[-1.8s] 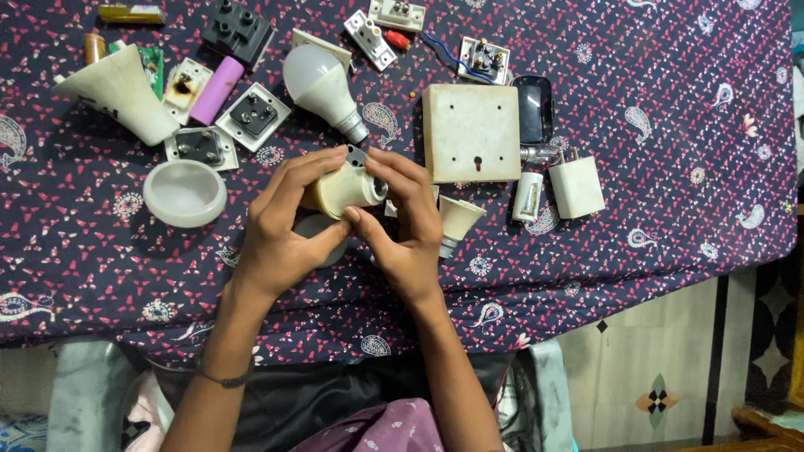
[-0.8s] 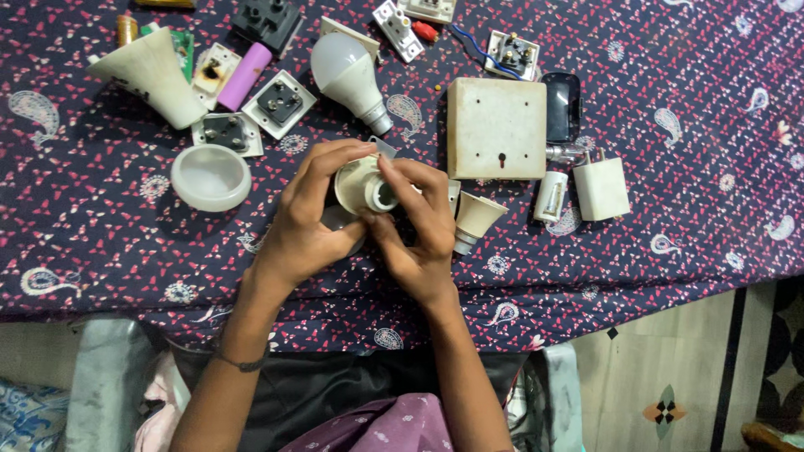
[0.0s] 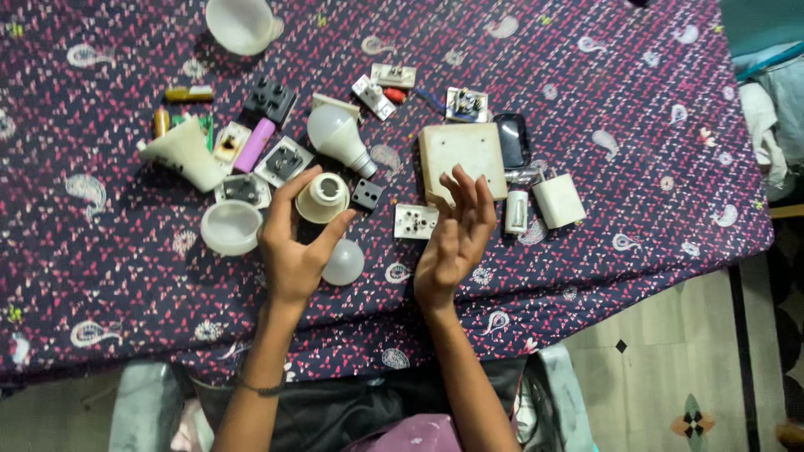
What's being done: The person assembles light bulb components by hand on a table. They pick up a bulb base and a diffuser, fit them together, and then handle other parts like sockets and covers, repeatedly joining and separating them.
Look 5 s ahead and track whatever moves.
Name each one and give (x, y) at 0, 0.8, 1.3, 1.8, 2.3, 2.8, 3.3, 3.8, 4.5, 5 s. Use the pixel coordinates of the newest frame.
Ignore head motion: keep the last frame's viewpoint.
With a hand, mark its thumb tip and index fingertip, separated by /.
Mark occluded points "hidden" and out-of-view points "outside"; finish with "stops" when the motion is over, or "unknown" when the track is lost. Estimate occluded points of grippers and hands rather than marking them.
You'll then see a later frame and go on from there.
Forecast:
small white bulb housing: (324, 197) (348, 214) (339, 215) (305, 199) (314, 206) (341, 216) (356, 212) (358, 200) stops
yellowed bulb housing: hidden hidden (364, 222) (354, 211) (350, 212) (343, 210) (334, 207) hidden hidden hidden
left hand: (348, 214)/(312, 174) (365, 234)/(342, 193) (352, 229)/(336, 189) (317, 212)/(300, 180) (329, 220)/(308, 184) (357, 233)/(333, 191) (367, 239)/(323, 191) (380, 228)/(336, 173) (374, 224)/(346, 175) (373, 221)/(348, 175)
right hand: (449, 220)/(482, 177) (449, 223)/(473, 175) (374, 233)/(401, 175) (345, 241)/(368, 168) (351, 250)/(400, 166) (399, 237)/(395, 187) (365, 230)/(378, 197) (365, 210)/(371, 179) stops

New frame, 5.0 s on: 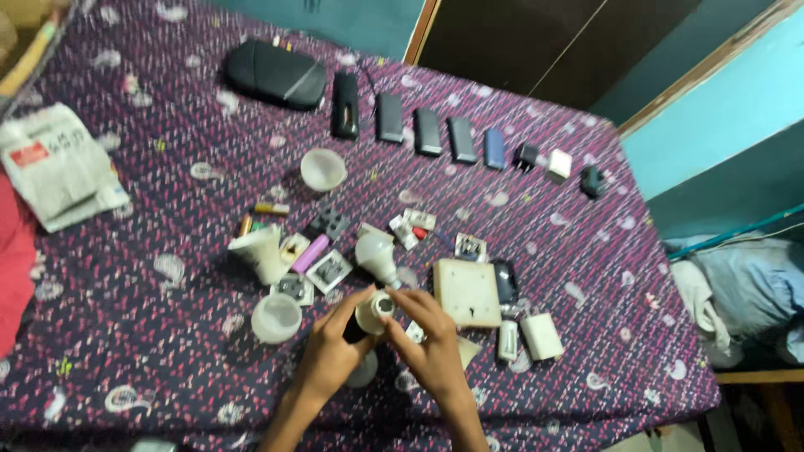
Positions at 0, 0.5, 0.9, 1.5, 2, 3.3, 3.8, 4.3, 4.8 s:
small white bulb housing: (376, 310) (378, 312) (388, 317) (399, 315) (393, 325) (407, 315) (445, 327) (438, 334) (429, 339)
yellowed bulb housing: hidden hidden hidden hidden hidden (375, 315) (388, 331) stops
large white bulb housing with black writing: (260, 252) (260, 252) (260, 252) (260, 252) (260, 252) (260, 252) (260, 252) (260, 252) (284, 251)
left hand: (384, 331)/(370, 288) (381, 332)/(375, 289) (386, 337)/(383, 294) (392, 336)/(390, 293) (393, 349)/(385, 299) (383, 339)/(373, 290) (363, 329)/(362, 312) (377, 334)/(378, 311) (279, 239)/(271, 246)
right hand: (385, 321)/(390, 291) (392, 324)/(395, 294) (393, 338)/(404, 304) (399, 334)/(409, 300) (392, 346)/(411, 306) (412, 338)/(427, 309) (458, 341)/(465, 313) (457, 339)/(449, 307) (441, 342)/(442, 315)

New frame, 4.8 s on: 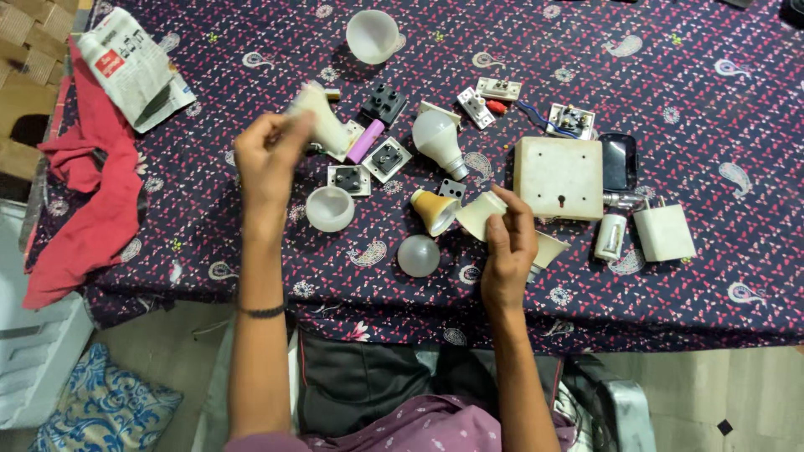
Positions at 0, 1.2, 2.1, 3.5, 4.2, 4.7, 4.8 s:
small white bulb housing: (481, 213) (452, 237) (498, 212) (473, 188) stops
yellowed bulb housing: (435, 211) (435, 211) (435, 211) (430, 224) (463, 229) (417, 236) (418, 234)
large white bulb housing with black writing: (319, 121) (398, 211) (349, 191) (374, 205) (400, 228) (412, 220) (413, 218)
left hand: (310, 106)/(310, 117) (416, 236)/(406, 214) (348, 203)/(342, 184) (394, 228)/(339, 166) (399, 235)/(386, 197) (427, 244)/(399, 197) (427, 238)/(402, 193)
right hand: (493, 217)/(499, 188) (428, 244)/(447, 212) (464, 216)/(512, 185) (420, 254)/(446, 201) (457, 258)/(499, 211) (402, 271)/(465, 200) (398, 275)/(447, 204)

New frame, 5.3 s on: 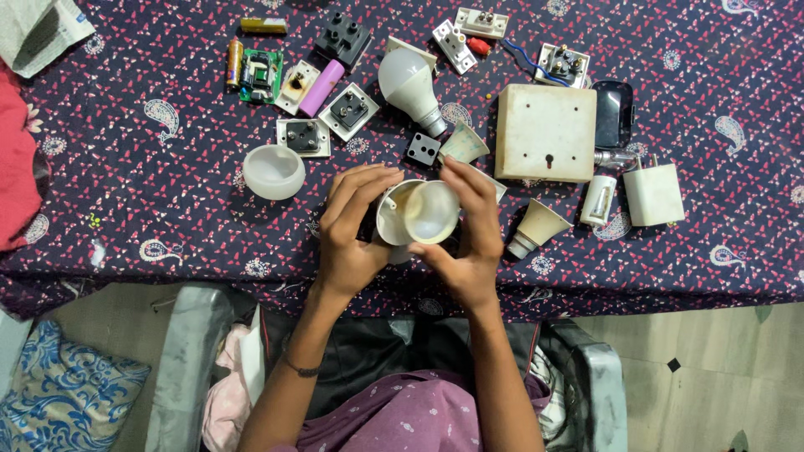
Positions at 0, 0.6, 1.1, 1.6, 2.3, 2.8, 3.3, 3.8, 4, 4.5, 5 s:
small white bulb housing: (464, 143) (464, 143) (464, 143) (464, 143) (464, 143) (464, 143) (464, 143) (478, 153) (514, 177) (424, 206) (422, 206)
yellowed bulb housing: (430, 212) (490, 204) (462, 189) (440, 202) (433, 213) (424, 213) (444, 196) (451, 181) stops
large white bulb housing with black writing: (396, 213) (366, 169) (403, 200) (378, 185) (377, 189) (382, 192) (363, 182) (366, 183) (363, 182) (385, 194) (383, 189)
left hand: (409, 219)/(396, 173) (384, 197)/(339, 149) (398, 216)/(388, 184) (363, 189)/(354, 146) (379, 213)/(339, 136) (397, 220)/(351, 141) (387, 209)/(335, 136) (389, 210)/(341, 137) (382, 211)/(337, 137) (402, 231)/(364, 142) (400, 229)/(364, 141)
right hand: (409, 246)/(451, 172) (499, 221)/(519, 161) (463, 213)/(477, 175) (464, 220)/(465, 194) (460, 230)/(463, 203) (453, 228)/(455, 205) (465, 213)/(468, 192) (481, 167)/(505, 156) (528, 188)/(544, 187) (419, 235)/(441, 183) (426, 234)/(442, 188)

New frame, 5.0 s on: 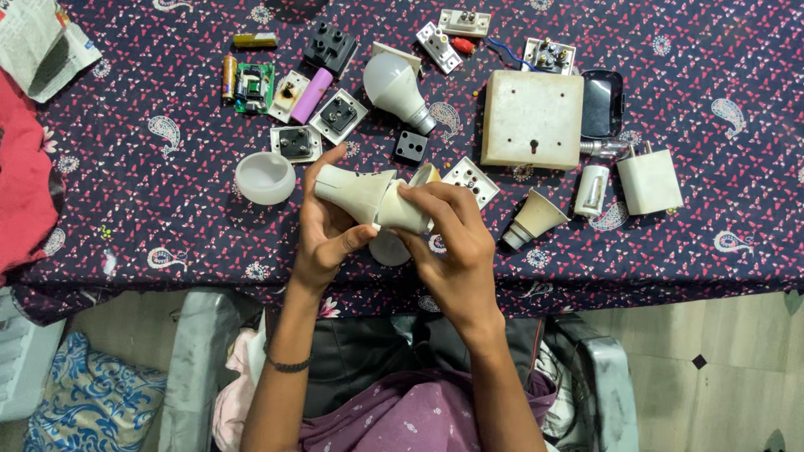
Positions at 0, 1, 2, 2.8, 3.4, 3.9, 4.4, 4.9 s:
small white bulb housing: (404, 210) (377, 243) (406, 229) (389, 233) (391, 214) (374, 204) (360, 208) (345, 242)
large white bulb housing with black writing: (356, 193) (351, 206) (365, 212) (351, 213) (352, 204) (336, 193) (329, 196) (325, 220)
left hand: (372, 231)/(338, 149) (342, 256)/(343, 158) (370, 251)/(357, 184) (335, 196)/(340, 188) (335, 190)/(340, 191) (307, 185)/(323, 180) (301, 183)/(314, 181) (291, 198)/(317, 200)
right hand: (397, 235)/(405, 188) (392, 261)/(374, 241) (410, 245)/(409, 208) (401, 252)/(383, 212) (395, 240)/(383, 199) (391, 227)/(368, 182) (377, 226)/(355, 189) (363, 261)/(333, 239)

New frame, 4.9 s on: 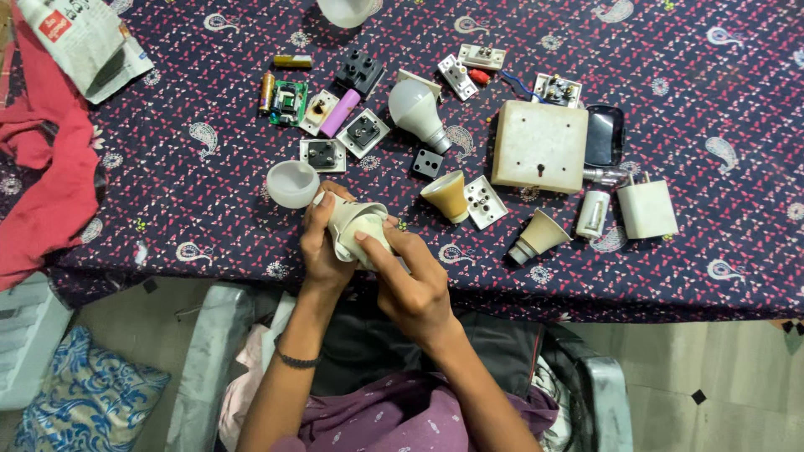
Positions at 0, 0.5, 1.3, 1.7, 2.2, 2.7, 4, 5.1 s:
small white bulb housing: (369, 239) (384, 231) (413, 210) (406, 211) (413, 196) (405, 195) (383, 170) (383, 170)
large white bulb housing with black writing: (348, 222) (360, 212) (377, 193) (375, 185) (351, 191) (331, 192) (366, 225) (400, 215)
left hand: (321, 200)/(342, 203) (338, 187)/(349, 197) (384, 210)/(366, 169) (386, 221)/(349, 150) (342, 195)/(331, 155) (344, 201)/(292, 160) (344, 217)/(383, 213) (383, 229)/(375, 231)
right hand: (383, 258)/(362, 233) (387, 247)/(386, 219) (412, 222)/(414, 194) (413, 220)/(411, 201) (414, 217)/(433, 184) (403, 217)/(420, 183) (375, 255)/(400, 201) (391, 236)/(403, 206)

